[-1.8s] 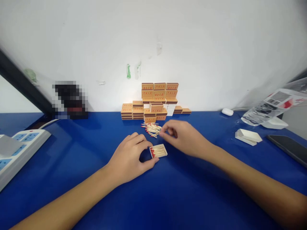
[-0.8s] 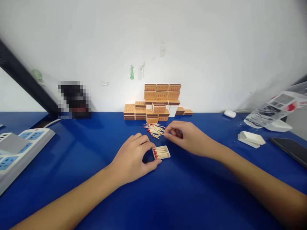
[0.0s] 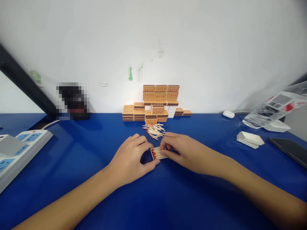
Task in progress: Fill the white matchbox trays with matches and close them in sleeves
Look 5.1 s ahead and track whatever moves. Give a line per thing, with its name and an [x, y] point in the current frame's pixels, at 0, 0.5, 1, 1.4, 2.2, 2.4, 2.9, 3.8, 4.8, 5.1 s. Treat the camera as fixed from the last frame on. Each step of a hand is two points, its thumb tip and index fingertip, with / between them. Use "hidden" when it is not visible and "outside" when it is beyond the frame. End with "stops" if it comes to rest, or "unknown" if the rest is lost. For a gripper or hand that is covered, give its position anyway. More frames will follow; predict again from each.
red-tipped match: hidden hidden hidden hidden [160, 133] [164, 136] [162, 148] [160, 151] hidden hidden
left hand: [158, 160]/[154, 153] [156, 158]/[153, 151] [158, 160]/[154, 152] [155, 156]/[151, 150] [160, 162]/[156, 154] [158, 158]/[150, 151] [162, 162]/[155, 156] [159, 160]/[153, 150] [161, 158]/[150, 147] [158, 160]/[153, 152]
right hand: [163, 146]/[166, 151] [167, 137]/[168, 140] [165, 134]/[166, 134] [173, 133]/[173, 136] [166, 135]/[166, 136] [168, 138]/[170, 141] [167, 151]/[169, 154] [166, 151]/[168, 154] [161, 144]/[167, 158] [165, 136]/[167, 137]

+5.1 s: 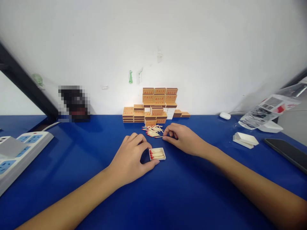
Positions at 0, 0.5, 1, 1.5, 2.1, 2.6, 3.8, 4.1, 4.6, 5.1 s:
red-tipped match: [159, 137] [159, 142] [156, 150] hidden hidden hidden hidden hidden hidden hidden
red-tipped match: hidden hidden hidden [157, 134] [158, 140] [156, 150] hidden hidden hidden hidden
right hand: [164, 137]/[166, 138] [162, 140]/[165, 143] [161, 148]/[160, 150] [161, 135]/[162, 136] [162, 139]/[165, 142] [161, 150]/[164, 153] [162, 150]/[160, 153] [163, 153]/[165, 156] [163, 154]/[165, 157] [162, 143]/[162, 146]

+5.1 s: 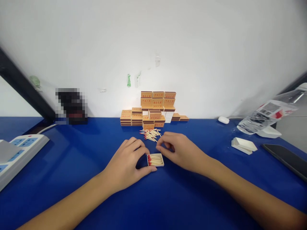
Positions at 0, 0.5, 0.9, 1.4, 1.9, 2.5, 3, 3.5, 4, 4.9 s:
red-tipped match: hidden hidden hidden hidden hidden hidden [159, 135] [157, 135] [154, 157] hidden
right hand: [159, 148]/[159, 151] [161, 153]/[163, 155] [159, 156]/[160, 159] [158, 156]/[157, 159] [156, 158]/[158, 161] [158, 157]/[157, 161] [163, 137]/[164, 140] [164, 137]/[164, 138] [161, 157]/[161, 160] [162, 134]/[162, 136]

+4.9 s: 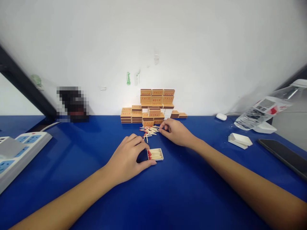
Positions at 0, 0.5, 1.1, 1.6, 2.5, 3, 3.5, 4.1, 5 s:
white matchbox tray: [155, 155] [153, 152] [153, 152] [154, 153] [153, 152] [153, 154] [155, 153] [155, 153] [165, 136]
orange matchbox sleeve: [175, 112] [175, 112] [175, 112] [175, 112] [175, 112] [175, 112] [176, 114] [150, 136] [149, 136]
red-tipped match: [156, 129] [159, 132] [152, 150] hidden hidden hidden hidden hidden hidden
left hand: [156, 162]/[150, 152] [154, 160]/[148, 150] [154, 159]/[148, 150] [154, 160]/[148, 151] [154, 161]/[148, 151] [154, 161]/[149, 150] [153, 150]/[149, 132] [148, 144]/[145, 132] [147, 143]/[145, 131]
right hand: [161, 130]/[161, 131] [166, 131]/[167, 134] [158, 150]/[159, 153] [156, 152]/[157, 155] [157, 153]/[152, 157] [185, 109]/[185, 112] [178, 114]/[184, 120] [157, 148]/[160, 145] [168, 140]/[162, 131]

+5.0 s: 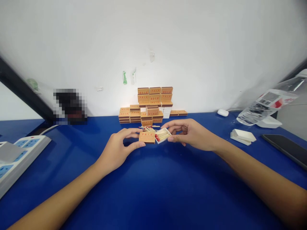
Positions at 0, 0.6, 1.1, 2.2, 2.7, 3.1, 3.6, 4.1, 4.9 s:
orange matchbox sleeve: [147, 137] [146, 134] [145, 133] [146, 130] [120, 110] [123, 107] stops
left hand: [145, 143]/[142, 132] [144, 140]/[142, 131] [143, 139]/[141, 129] [142, 138]/[140, 127] [119, 112]/[116, 108] [126, 110]/[121, 108] [134, 132]/[135, 132] [137, 140]/[138, 140] [140, 142]/[140, 142]
right hand: [166, 140]/[160, 130] [163, 135]/[160, 127] [163, 133]/[160, 125] [160, 136]/[153, 119] [168, 126]/[164, 126] [168, 128]/[168, 133] [181, 113]/[181, 117] [171, 112]/[170, 113] [231, 123]/[229, 124]

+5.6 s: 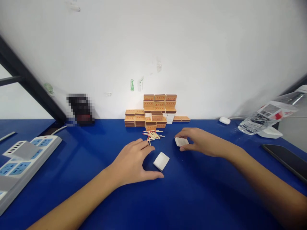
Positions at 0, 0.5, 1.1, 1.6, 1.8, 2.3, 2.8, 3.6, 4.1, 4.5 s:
bunch of red-tipped matches: [153, 135] [151, 136] [157, 138] [167, 142] [165, 156] [161, 161] [160, 162] [160, 166] [160, 164] [158, 163]
left hand: [163, 177]/[156, 152] [163, 170]/[153, 157] [162, 166]/[158, 158] [162, 166]/[157, 156] [163, 168]/[157, 157] [163, 168]/[158, 157] [165, 173]/[152, 160] [167, 177]/[152, 170] [154, 171]/[151, 171] [153, 161]/[151, 161]
right hand: [179, 148]/[174, 139] [149, 132]/[158, 136] [159, 140]/[162, 140] [169, 143]/[174, 146] [167, 157]/[173, 161] [167, 160]/[175, 162] [171, 171]/[176, 171] [162, 161]/[169, 167] [165, 164]/[173, 170] [162, 164]/[170, 172]

